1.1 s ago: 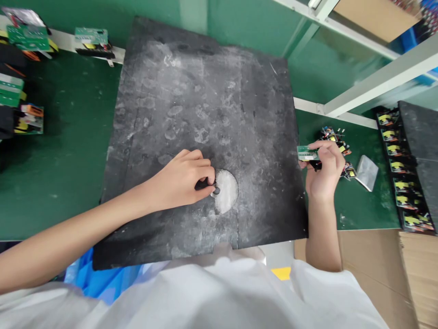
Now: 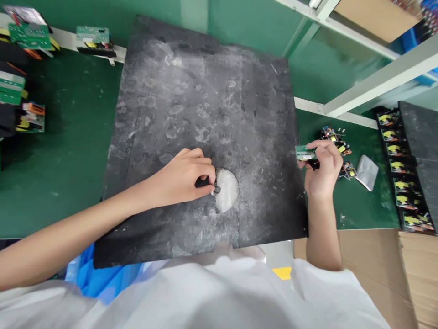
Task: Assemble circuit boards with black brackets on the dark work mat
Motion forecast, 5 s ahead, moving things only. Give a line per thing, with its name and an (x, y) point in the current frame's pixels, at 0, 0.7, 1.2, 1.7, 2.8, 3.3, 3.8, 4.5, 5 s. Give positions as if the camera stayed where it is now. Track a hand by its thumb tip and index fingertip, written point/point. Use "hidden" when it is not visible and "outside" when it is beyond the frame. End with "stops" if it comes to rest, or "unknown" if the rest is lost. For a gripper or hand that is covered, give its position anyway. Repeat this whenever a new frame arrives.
left hand: (212, 187)/(207, 187) (216, 188)/(207, 186) (212, 184)/(207, 184) (212, 181)/(209, 185) (212, 185)/(211, 186) (212, 180)/(209, 183) stops

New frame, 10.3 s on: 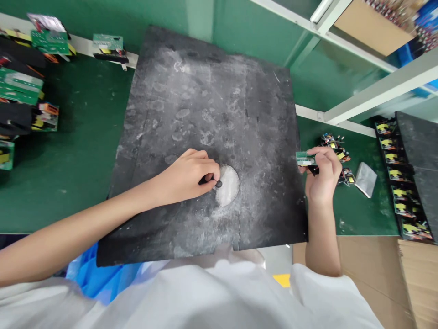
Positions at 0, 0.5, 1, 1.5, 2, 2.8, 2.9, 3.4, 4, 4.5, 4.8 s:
small green circuit board with yellow and black components: (307, 161) (310, 161) (309, 160) (294, 164) (227, 190) (214, 169) (217, 170) (218, 167) (221, 173) (238, 178) (233, 192)
left hand: (214, 180)/(212, 184) (211, 177)/(211, 181) (211, 177)/(211, 181) (219, 179)/(220, 179) (227, 210)/(238, 180) (211, 160)/(217, 180) (212, 164)/(220, 178) (208, 163)/(210, 184) (213, 172)/(211, 187) (214, 170)/(223, 173) (220, 200)/(227, 170)
right hand: (315, 154)/(309, 156) (320, 155)/(313, 157) (319, 155)/(312, 157) (301, 159)/(297, 157) (233, 168)/(227, 189) (215, 186)/(217, 163) (215, 186)/(219, 162) (206, 178)/(218, 150) (209, 188)/(214, 154) (245, 171)/(242, 169) (227, 201)/(233, 186)

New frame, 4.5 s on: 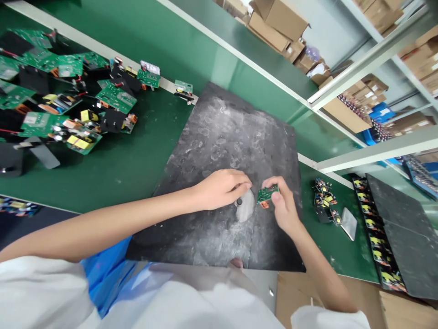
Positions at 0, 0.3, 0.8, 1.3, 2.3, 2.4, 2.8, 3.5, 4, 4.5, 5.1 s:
small green circuit board with yellow and black components: (267, 196) (256, 208) (254, 206) (250, 206) (247, 224) (253, 199) (247, 227) (248, 217) (252, 206) (252, 201) (246, 229)
left hand: (251, 186)/(252, 191) (242, 214)/(251, 190) (239, 222)/(249, 186) stops
right hand: (276, 190)/(269, 190) (251, 214)/(255, 203) (250, 214)/(253, 207) (246, 217)/(247, 212) (246, 219)/(249, 215) (246, 214)/(249, 210) (246, 219)/(249, 216) (245, 216)/(249, 212) (246, 212)/(249, 208) (245, 212)/(250, 209) (245, 218)/(249, 215)

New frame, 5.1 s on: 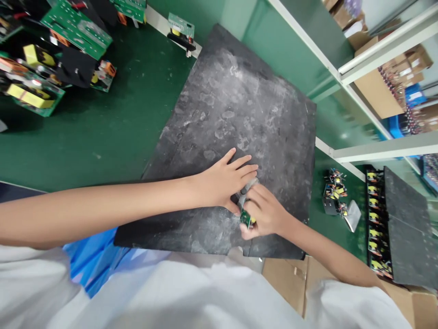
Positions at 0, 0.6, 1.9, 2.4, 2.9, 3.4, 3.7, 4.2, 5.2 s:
small green circuit board with yellow and black components: (247, 218) (252, 204) (250, 212) (247, 221) (246, 223) (247, 219) (246, 224) (246, 222) (252, 202)

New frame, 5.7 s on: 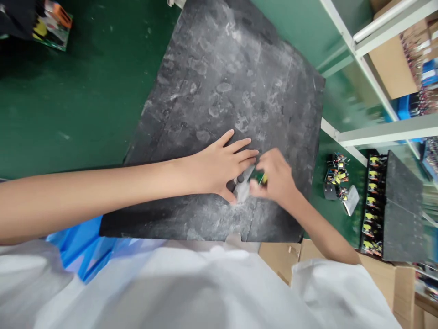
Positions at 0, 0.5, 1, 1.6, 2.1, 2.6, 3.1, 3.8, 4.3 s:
small green circuit board with yellow and black components: (260, 177) (262, 176) (264, 179) (264, 193) (269, 175) (257, 192) (246, 204) (250, 200) (274, 167)
right hand: (248, 189)/(253, 185) (251, 192)/(258, 190) (253, 193)/(258, 191) (255, 195)/(261, 192) (258, 190)/(264, 187) (249, 195)/(256, 192) (245, 196)/(251, 193) (244, 197)/(251, 195) (264, 174)/(272, 171)

